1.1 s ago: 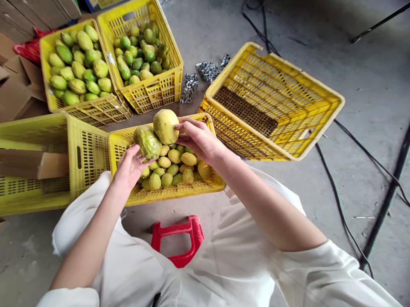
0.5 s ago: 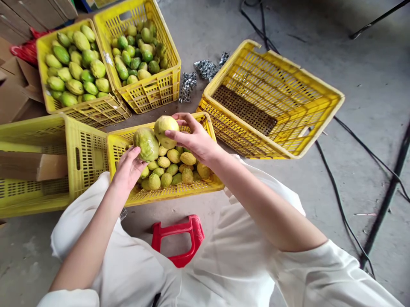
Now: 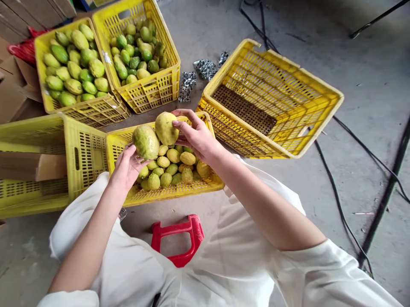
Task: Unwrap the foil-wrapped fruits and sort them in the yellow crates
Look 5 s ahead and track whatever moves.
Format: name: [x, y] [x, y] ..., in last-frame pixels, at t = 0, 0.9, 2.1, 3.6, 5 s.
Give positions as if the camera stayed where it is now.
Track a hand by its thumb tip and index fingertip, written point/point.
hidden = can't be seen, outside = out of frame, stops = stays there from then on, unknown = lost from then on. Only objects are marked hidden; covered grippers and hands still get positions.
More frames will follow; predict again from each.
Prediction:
bumpy green-yellow citrus fruit: [145, 142] [138, 138] [138, 140] [141, 142] [141, 142]
round yellow citrus fruit: [167, 128] [162, 128] [163, 133] [163, 135] [161, 131]
left hand: [136, 144]/[137, 141] [129, 138]/[133, 139] [132, 140]/[134, 142] [136, 144]/[134, 145] [132, 141]/[133, 143]
right hand: [168, 120]/[170, 115] [164, 128]/[167, 119] [161, 131]/[168, 129] [162, 134]/[168, 129] [163, 130]/[168, 123]

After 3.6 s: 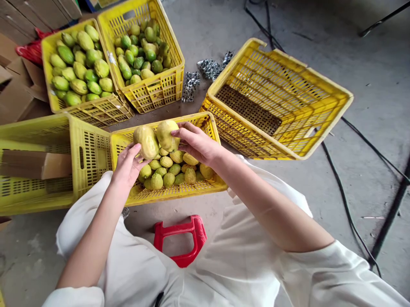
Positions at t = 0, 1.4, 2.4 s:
right hand: [168, 133]/[173, 128] [169, 129]/[173, 123] [172, 121]/[174, 127]

